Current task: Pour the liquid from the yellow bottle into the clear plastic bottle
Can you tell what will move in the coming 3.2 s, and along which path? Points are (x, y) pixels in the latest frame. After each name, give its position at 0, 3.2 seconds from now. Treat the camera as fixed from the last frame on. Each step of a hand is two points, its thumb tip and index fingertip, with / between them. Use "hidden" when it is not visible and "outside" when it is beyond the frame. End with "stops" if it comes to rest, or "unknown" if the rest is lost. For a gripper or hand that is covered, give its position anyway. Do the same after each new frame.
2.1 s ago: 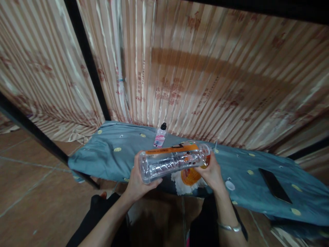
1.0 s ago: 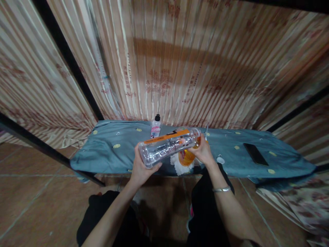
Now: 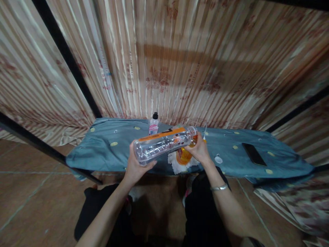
large clear plastic bottle with orange label: (164, 144) (162, 154)
left hand: (156, 160)/(138, 141) (149, 169)/(135, 152)

